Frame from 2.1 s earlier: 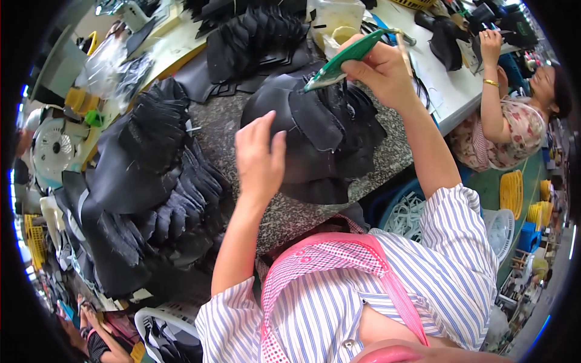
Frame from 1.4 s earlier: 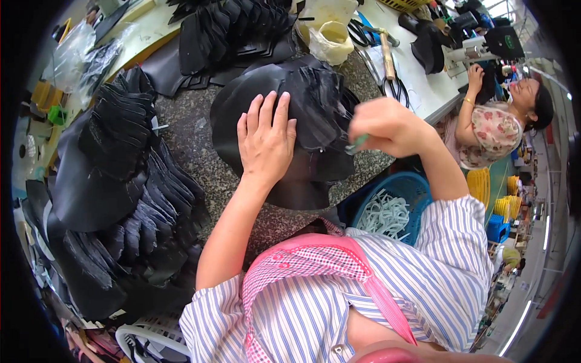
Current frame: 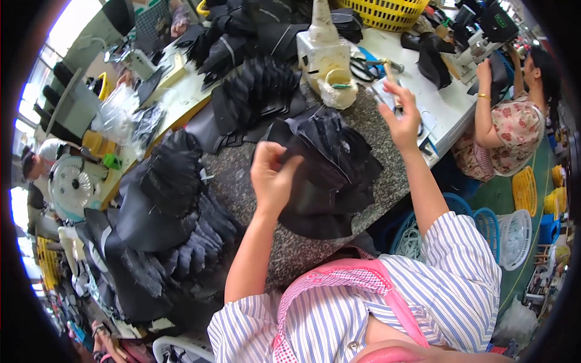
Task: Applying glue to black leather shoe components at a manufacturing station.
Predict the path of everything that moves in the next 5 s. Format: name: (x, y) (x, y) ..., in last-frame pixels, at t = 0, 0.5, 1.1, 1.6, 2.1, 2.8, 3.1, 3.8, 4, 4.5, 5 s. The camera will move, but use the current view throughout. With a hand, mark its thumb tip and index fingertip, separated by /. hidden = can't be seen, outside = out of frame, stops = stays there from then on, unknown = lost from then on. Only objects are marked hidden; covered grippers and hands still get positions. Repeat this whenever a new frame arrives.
black leather shoe piece: (304, 172) (95, 210) (162, 206) stops
black leather shoe piece: hidden (302, 153) (302, 153) (302, 153) (300, 144) hidden hidden (281, 162) stops
stack of black leather pieces: (329, 181) (329, 181) (329, 181) (329, 168) (319, 167) (325, 160) stops
left hand: (301, 158)/(284, 148) (72, 212)/(38, 201) (280, 193)/(261, 171) (310, 164)/(287, 138) (282, 158)/(263, 136) (258, 164)/(238, 147) (348, 226)/(349, 212) (339, 221)/(334, 203) (347, 220)/(343, 200) (353, 220)/(350, 201) (349, 225)/(344, 202)
right hand: (383, 107)/(389, 88) (390, 158)/(397, 141) (386, 153)/(391, 142) (368, 137)/(375, 125) (335, 164)/(351, 143) (367, 236)/(384, 218) (364, 252)/(370, 238) (362, 244)/(362, 240) (383, 240)/(385, 236) (383, 246)/(384, 245) (383, 255)/(383, 252)

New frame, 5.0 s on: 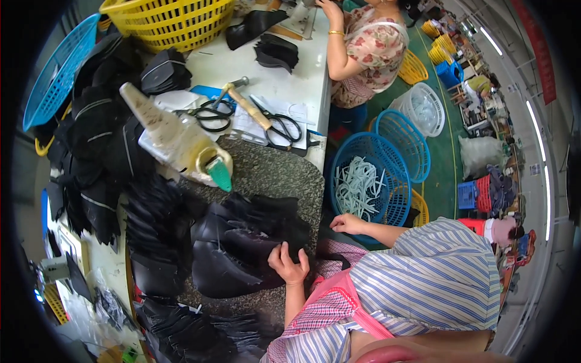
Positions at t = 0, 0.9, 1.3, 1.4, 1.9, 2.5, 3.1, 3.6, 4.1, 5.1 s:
blue basket of white strips: (368, 184) (362, 193) (359, 200) (358, 200) (371, 226) (361, 197) (361, 191) (362, 193) stops
brown KONKA cardboard sheet: (287, 191) (287, 191) (287, 191) (287, 191) (290, 194) (308, 191) (318, 159) (295, 146) (280, 135) (279, 137)
clear plastic bag: hidden hidden (253, 215) (253, 215) hidden hidden hidden hidden hidden (294, 214)
left hand: (301, 251)/(285, 244) (308, 199)/(306, 197) (300, 237)/(299, 239) (294, 240)/(291, 240) (274, 191)/(266, 186) (297, 201)/(294, 200) (294, 170)/(284, 171) (276, 144)/(257, 155) (270, 139)/(258, 138) (289, 218)/(278, 222)
right hand: (335, 231)/(332, 228) (376, 241)/(371, 242) (381, 243)/(376, 244) (381, 245)/(375, 246) (394, 249)/(388, 252) (390, 244)/(386, 244) (386, 242)/(382, 243) (388, 241)/(383, 242) (389, 244)/(386, 244) (383, 247)/(381, 248)

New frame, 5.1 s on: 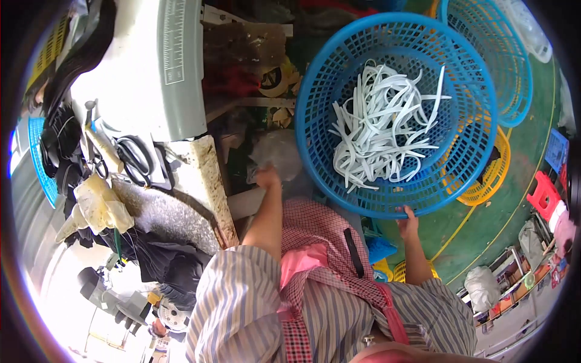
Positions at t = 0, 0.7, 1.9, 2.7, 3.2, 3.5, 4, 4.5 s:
green glue brush: (118, 243) (118, 243) (118, 243) (108, 233) (108, 273) (127, 278) (130, 290) (128, 292)
black leather shoe piece: hidden hidden (158, 278) (181, 261) (165, 254) (163, 252) stops
blue basket of white strips: (395, 116) (459, 177) (374, 125) (199, 279) stops
clear plastic bag: (277, 154) (369, 131) hidden hidden hidden hidden hidden hidden
left hand: (271, 160)/(260, 164) (333, 146)/(321, 138) (222, 284)/(219, 273) (178, 257)/(177, 253) (157, 253)/(159, 246) (152, 250)/(152, 243) (148, 250)/(146, 245) (148, 248)/(147, 240)
right hand: (408, 209)/(407, 206) (442, 279)/(442, 261) (401, 178)/(420, 172) (108, 214)/(104, 213) (110, 255)/(111, 252) (135, 262)/(135, 266) (138, 276)/(137, 276) (132, 276)/(131, 275)

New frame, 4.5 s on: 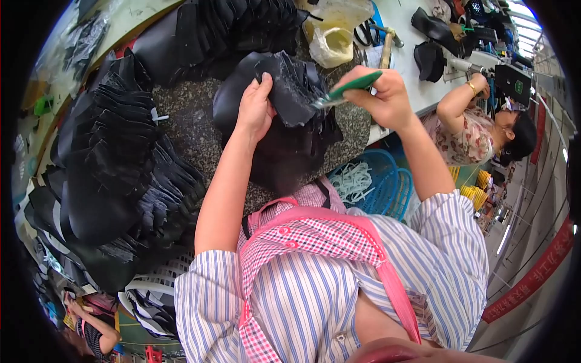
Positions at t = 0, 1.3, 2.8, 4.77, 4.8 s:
green glue brush: (347, 89) (371, 50) hidden (359, 41) (364, 38)
black leather shoe piece: (263, 93) (65, 133) (81, 130) stops
fanned bundle of black leather pieces: (218, 33) (218, 33) (248, 3) (300, 94) (300, 94)
black leather shoe piece: hidden hidden (180, 21) (216, 104) (216, 103)
right hand: (345, 95)/(344, 93) (374, 43)/(370, 41) (283, 13)/outside (345, 46)/(354, 43) (353, 43)/(360, 43)

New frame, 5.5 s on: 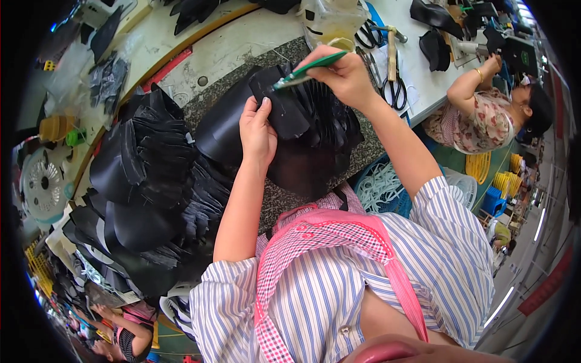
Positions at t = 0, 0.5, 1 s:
green glue brush: (309, 69) (317, 88) (305, 36)
right hand: (310, 74)/(306, 72) (316, 100)/(315, 95) (301, 51)/(295, 49)

